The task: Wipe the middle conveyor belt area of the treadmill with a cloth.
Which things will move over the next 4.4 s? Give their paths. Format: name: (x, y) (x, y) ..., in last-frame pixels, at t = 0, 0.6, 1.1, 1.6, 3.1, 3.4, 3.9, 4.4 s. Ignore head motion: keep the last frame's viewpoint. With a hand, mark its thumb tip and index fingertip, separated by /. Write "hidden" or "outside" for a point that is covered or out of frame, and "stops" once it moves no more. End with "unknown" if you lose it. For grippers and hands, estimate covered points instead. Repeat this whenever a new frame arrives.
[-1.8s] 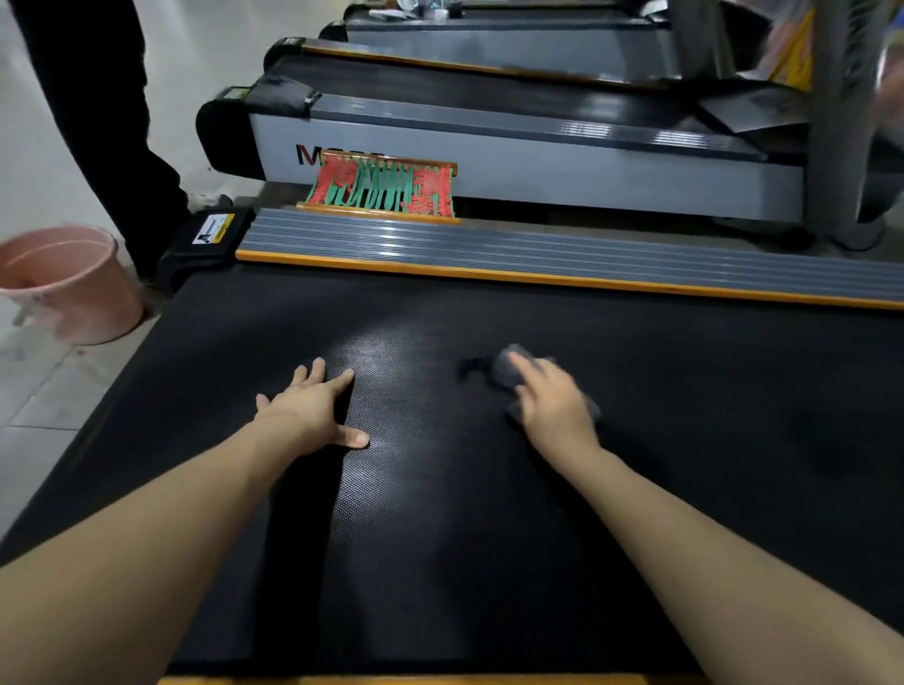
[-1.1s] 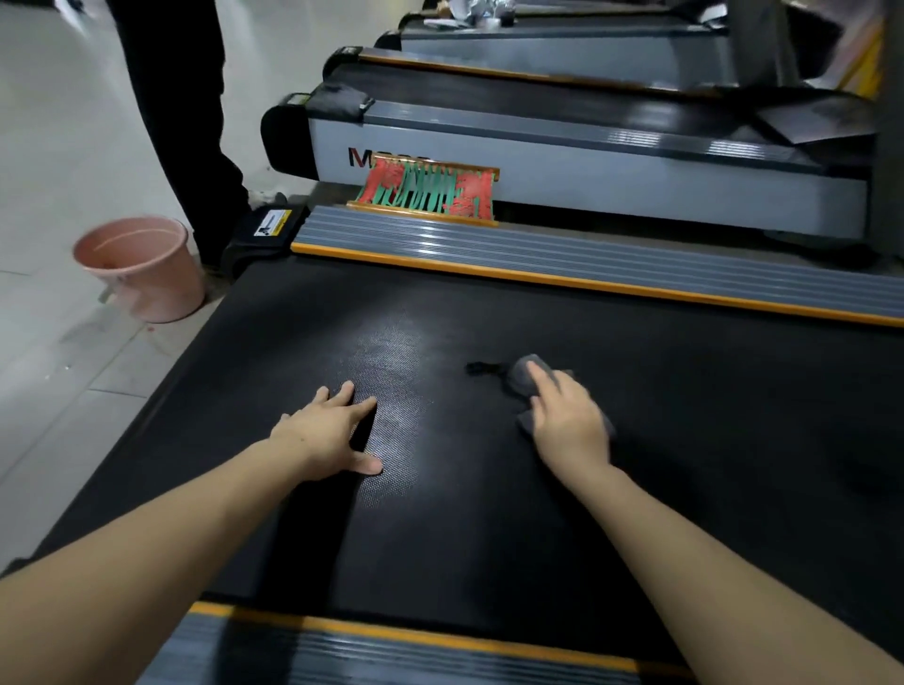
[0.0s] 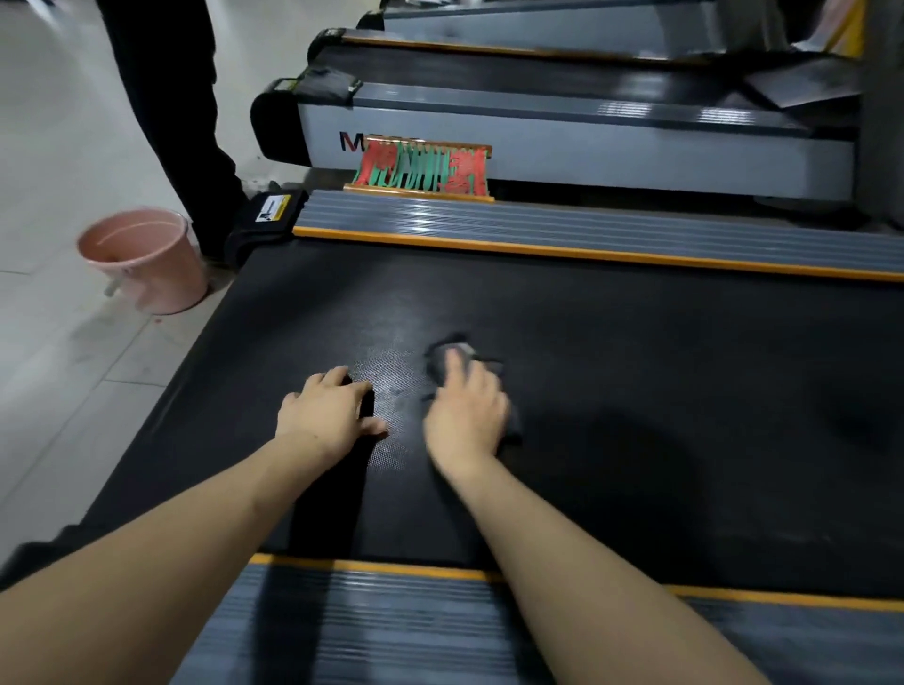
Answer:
dark gray cloth: (463, 373) (603, 403) (540, 413) (400, 432) (464, 468) (447, 496) (386, 507) (589, 523)
left hand: (392, 423)/(372, 382) (388, 465)/(376, 413) (365, 493)/(358, 449) (351, 502)/(348, 460) (317, 525)/(323, 494) (310, 533)/(314, 502) (308, 535)/(310, 501) (399, 515)/(396, 491)
right hand: (439, 401)/(456, 358) (579, 415)/(605, 386) (534, 437)/(546, 399) (391, 452)/(398, 405) (455, 500)/(452, 450) (469, 524)/(443, 482) (416, 526)/(381, 492) (609, 546)/(571, 511)

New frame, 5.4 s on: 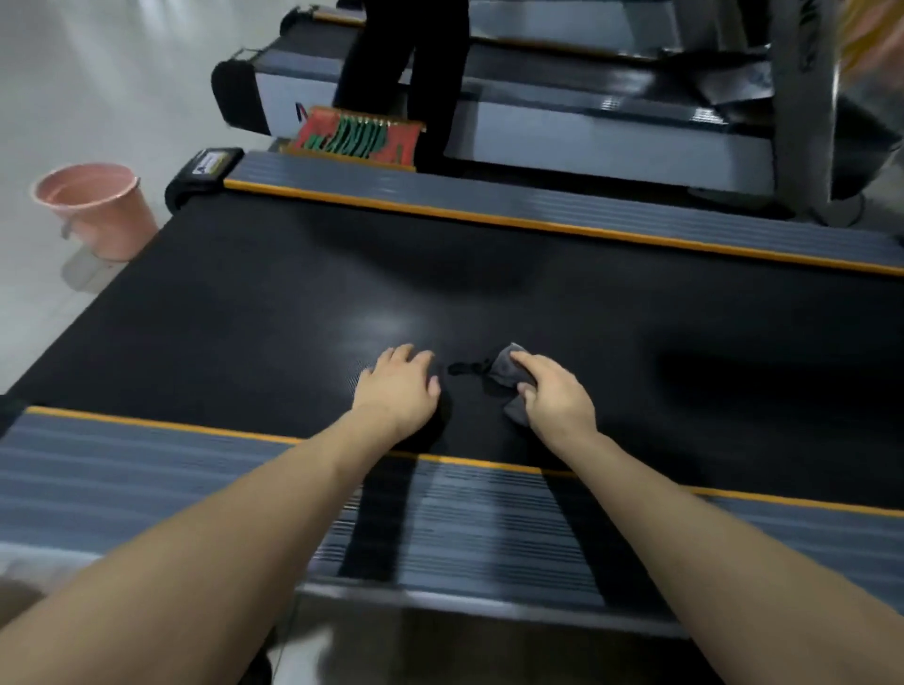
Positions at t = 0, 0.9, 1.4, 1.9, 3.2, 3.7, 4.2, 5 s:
dark gray cloth: (514, 376) (505, 349) (484, 250) (496, 242) (491, 242) (526, 246) (613, 260) (557, 264)
left hand: (432, 378)/(428, 355) (441, 354)/(444, 339) (432, 282)/(429, 263) (446, 291)/(436, 257) (465, 299)/(453, 254) (466, 299)/(454, 254) (466, 297)/(453, 253) (467, 293)/(450, 266)
right hand: (525, 382)/(515, 352) (506, 357)/(505, 333) (482, 249)/(488, 227) (500, 244)/(495, 235) (490, 248)/(483, 237) (520, 252)/(519, 241) (607, 266)/(615, 250) (543, 274)/(547, 260)

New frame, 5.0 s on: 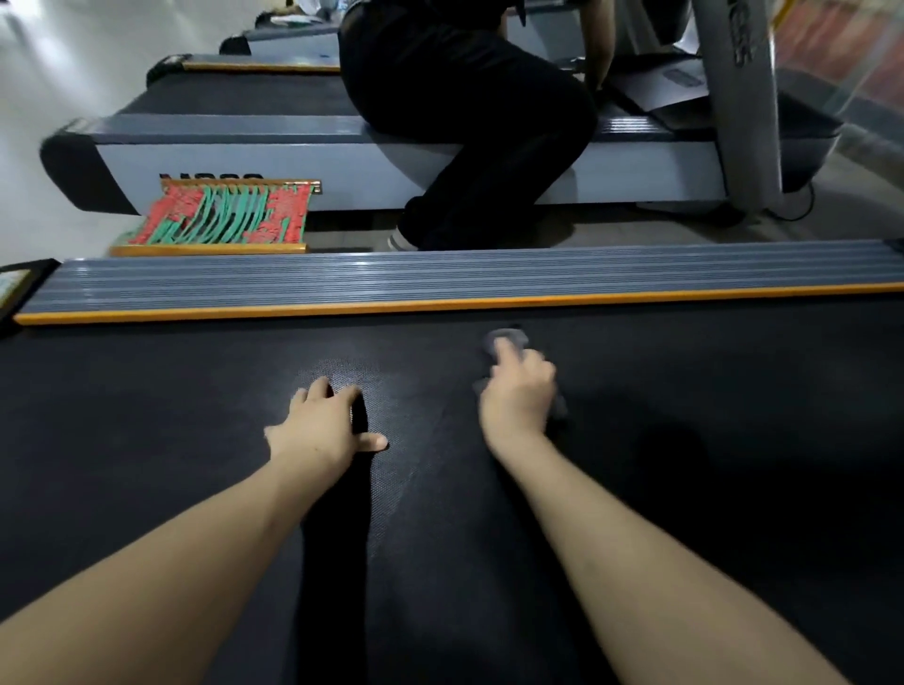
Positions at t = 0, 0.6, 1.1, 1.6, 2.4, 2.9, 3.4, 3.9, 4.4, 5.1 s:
dark gray cloth: (511, 360) (576, 373) (586, 369) (419, 405) (489, 414) (401, 451) (579, 437) (628, 463) (458, 512) (465, 531)
left hand: (390, 437)/(362, 394) (384, 496)/(353, 409) (383, 494)/(351, 408) (381, 493)/(350, 408) (382, 492)/(352, 416) (373, 497)/(357, 451) (391, 569)/(358, 470) (388, 564)/(355, 471) (381, 672)/(347, 558) (380, 670)/(346, 555)
right hand: (495, 378)/(497, 355) (551, 397)/(567, 363) (577, 385)/(582, 354) (421, 420)/(414, 384) (491, 439)/(487, 400) (403, 478)/(394, 436) (545, 469)/(566, 423) (624, 486)/(626, 442) (466, 541)/(451, 501) (471, 569)/(465, 519)

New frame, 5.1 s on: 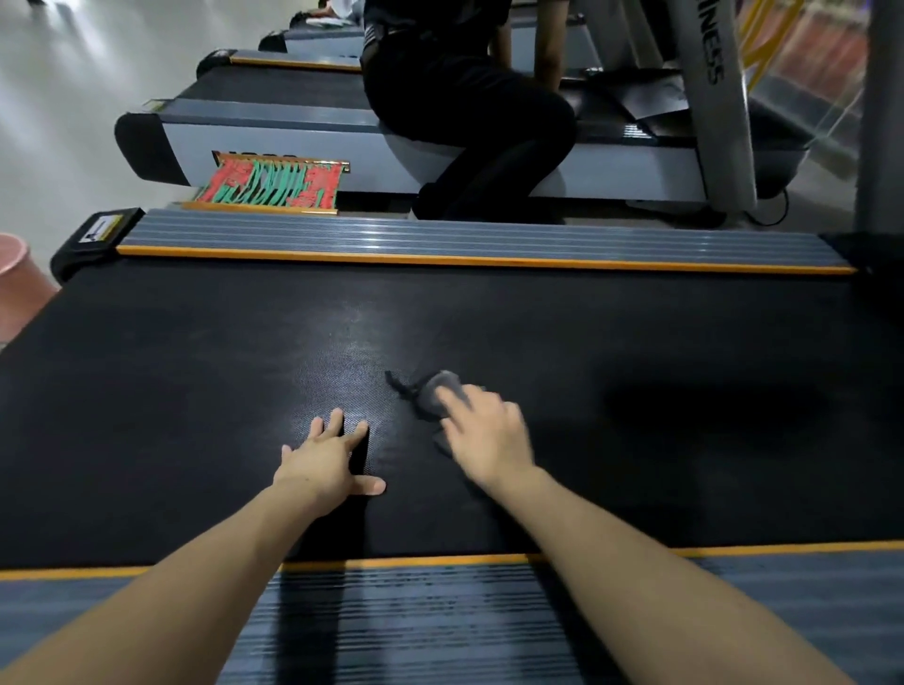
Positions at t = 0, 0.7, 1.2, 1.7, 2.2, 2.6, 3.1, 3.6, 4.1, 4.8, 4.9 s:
dark gray cloth: (449, 401) (490, 412) (403, 446) (574, 453) (536, 460) (421, 472) (532, 486) (543, 474) (595, 438) (581, 313) (567, 297)
left hand: (385, 481)/(364, 416) (385, 481)/(365, 415) (338, 520)/(329, 469) (352, 508)/(337, 477) (345, 513)/(343, 494) (337, 508)/(342, 496) (341, 508)/(342, 505) (454, 479)/(449, 460) (529, 468)/(519, 446) (524, 336)/(524, 320) (529, 333)/(525, 316)
right hand: (451, 425)/(450, 395) (480, 437)/(493, 401) (391, 469)/(402, 426) (548, 468)/(575, 439) (531, 487)/(538, 442) (409, 509)/(413, 461) (533, 515)/(531, 465) (545, 495)/(545, 448) (597, 456)/(599, 417) (584, 320)/(582, 300) (572, 303)/(569, 286)

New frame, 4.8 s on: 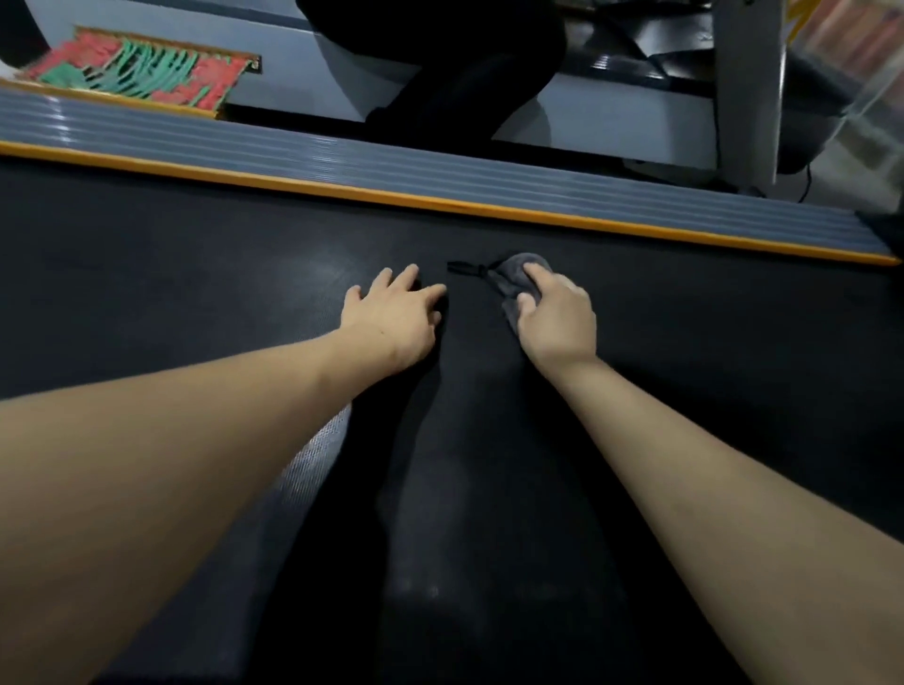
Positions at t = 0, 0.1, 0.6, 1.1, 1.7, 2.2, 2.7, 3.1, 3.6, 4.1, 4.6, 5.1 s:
dark gray cloth: (525, 284) (510, 260) (606, 248) (525, 240) (535, 246) (622, 257) (680, 280) (629, 276) (528, 274) (610, 283) (730, 311) (687, 312)
left hand: (435, 311)/(442, 287) (445, 306)/(447, 282) (501, 291)/(491, 259) (501, 300)/(489, 265) (502, 301)/(492, 265) (500, 298)/(489, 262) (500, 356)/(481, 288) (501, 357)/(479, 289) stops
right hand: (527, 294)/(530, 266) (515, 269)/(515, 245) (610, 255)/(610, 240) (531, 252)/(526, 235) (535, 258)/(529, 239) (611, 270)/(614, 256) (670, 291)/(678, 276) (632, 288)/(628, 275) (526, 296)/(524, 271) (601, 302)/(604, 288) (729, 323)/(743, 303) (688, 325)/(692, 305)

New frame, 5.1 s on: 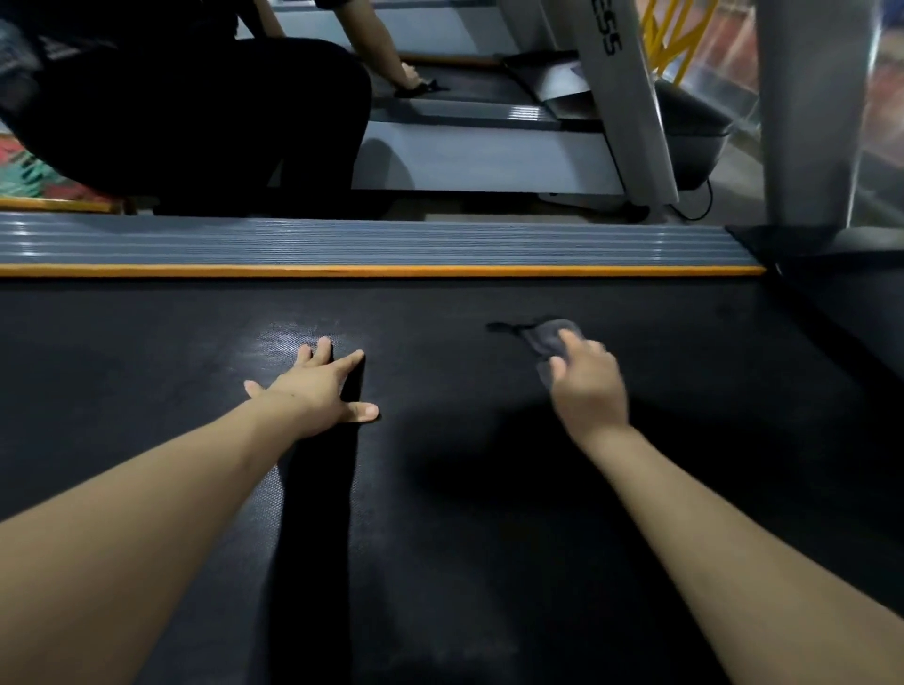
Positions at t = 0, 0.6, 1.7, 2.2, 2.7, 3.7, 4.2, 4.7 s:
dark gray cloth: (557, 347) (501, 361) (397, 392) (488, 375) (593, 395) (418, 432) (465, 448) (606, 483)
left hand: (381, 409)/(362, 348) (367, 482)/(344, 394) (366, 482)/(343, 392) (365, 480)/(343, 391) (363, 470)/(340, 411) (372, 562)/(337, 448) (370, 559)/(337, 448) (344, 661)/(334, 499)
right hand: (555, 361)/(563, 339) (506, 378)/(506, 351) (401, 414)/(401, 373) (474, 405)/(493, 370) (587, 416)/(609, 383) (421, 457)/(432, 412) (465, 485)/(479, 437) (591, 508)/(616, 466)

